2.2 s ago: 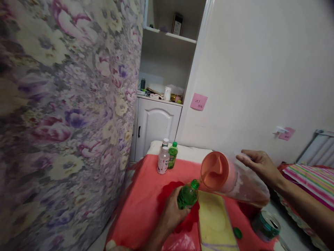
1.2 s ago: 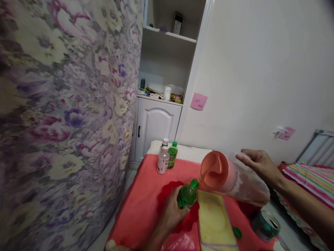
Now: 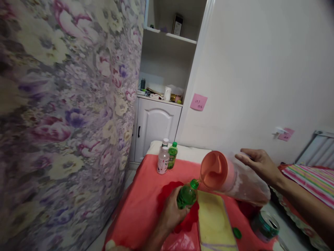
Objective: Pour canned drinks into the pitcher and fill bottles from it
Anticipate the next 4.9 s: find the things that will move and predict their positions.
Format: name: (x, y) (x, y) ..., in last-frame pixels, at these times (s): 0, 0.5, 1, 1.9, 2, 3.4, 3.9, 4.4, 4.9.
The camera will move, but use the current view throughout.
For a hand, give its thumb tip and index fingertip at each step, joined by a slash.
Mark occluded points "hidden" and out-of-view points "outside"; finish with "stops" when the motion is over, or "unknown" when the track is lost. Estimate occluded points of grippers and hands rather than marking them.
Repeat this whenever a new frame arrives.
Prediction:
clear pitcher with orange lid: (235, 179) (234, 179) (233, 179) (232, 179) (232, 179) (224, 186) (223, 185) (228, 184) (228, 188)
green plastic bottle: (187, 196) (187, 196) (187, 196) (187, 195) (186, 195) (185, 194) (184, 191) (184, 189) (184, 188)
left hand: (188, 210)/(186, 187) (187, 210)/(187, 188) (187, 210)/(187, 188) (187, 210)/(187, 189) (187, 210)/(187, 189) (187, 206)/(185, 186) (188, 201)/(182, 183) (189, 195)/(181, 182) (189, 193)/(182, 181)
right hand: (236, 155)/(250, 164) (235, 155)/(250, 164) (234, 155)/(250, 164) (233, 155)/(248, 163) (233, 155)/(248, 163) (244, 170)/(246, 185) (244, 185)/(245, 198) (246, 188)/(238, 194) (246, 201)/(243, 192)

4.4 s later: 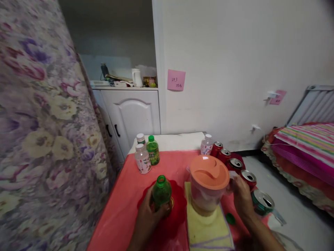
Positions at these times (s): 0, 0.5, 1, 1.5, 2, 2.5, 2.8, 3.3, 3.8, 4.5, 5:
green plastic bottle: (162, 195) (162, 194) (162, 194) (161, 194) (163, 198) (164, 203) (164, 205) (166, 206) stops
green bottle cap: (230, 219) (230, 219) (229, 214) (228, 212) (208, 232) (175, 188) (171, 185) stops
left hand: (168, 202)/(161, 185) (168, 200)/(161, 184) (167, 202)/(160, 184) (167, 202)/(159, 184) (168, 208)/(161, 187) (169, 217)/(165, 190) (167, 220)/(165, 190) stops
right hand: (234, 177)/(226, 183) (235, 191)/(232, 179) (226, 219)/(224, 210) (229, 218)/(225, 210) (203, 240)/(198, 223) (176, 197)/(171, 185) (171, 192)/(165, 181) (173, 195)/(158, 194) (169, 196)/(160, 195) (166, 199)/(168, 184) (170, 196)/(164, 183)

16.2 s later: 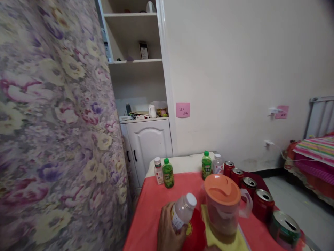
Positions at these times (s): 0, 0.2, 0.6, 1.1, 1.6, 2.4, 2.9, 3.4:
clear bottle with white patterned label: (181, 213) (184, 215) (188, 220) (194, 226) (189, 222) (181, 212) (181, 213) (183, 217)
white bottle cap: (191, 200) (195, 205) (203, 220) (208, 227) (222, 237) (258, 246) (260, 250) (260, 250)
left hand: (181, 224)/(176, 205) (181, 225)/(176, 204) (179, 229)/(178, 207) (182, 239)/(185, 212) (183, 235)/(182, 208) (184, 222)/(177, 203) (184, 223)/(178, 205) (188, 226)/(181, 208)

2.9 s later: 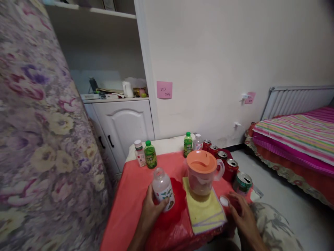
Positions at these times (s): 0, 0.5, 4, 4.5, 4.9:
clear bottle with white patterned label: (163, 190) (165, 192) (168, 194) stops
left hand: (166, 197)/(160, 183) (170, 198)/(163, 185) (170, 209)/(168, 186) stops
right hand: (230, 204)/(228, 197) (228, 203)/(225, 199) (198, 157)/(208, 163) (195, 157)/(205, 162) (192, 156)/(206, 159)

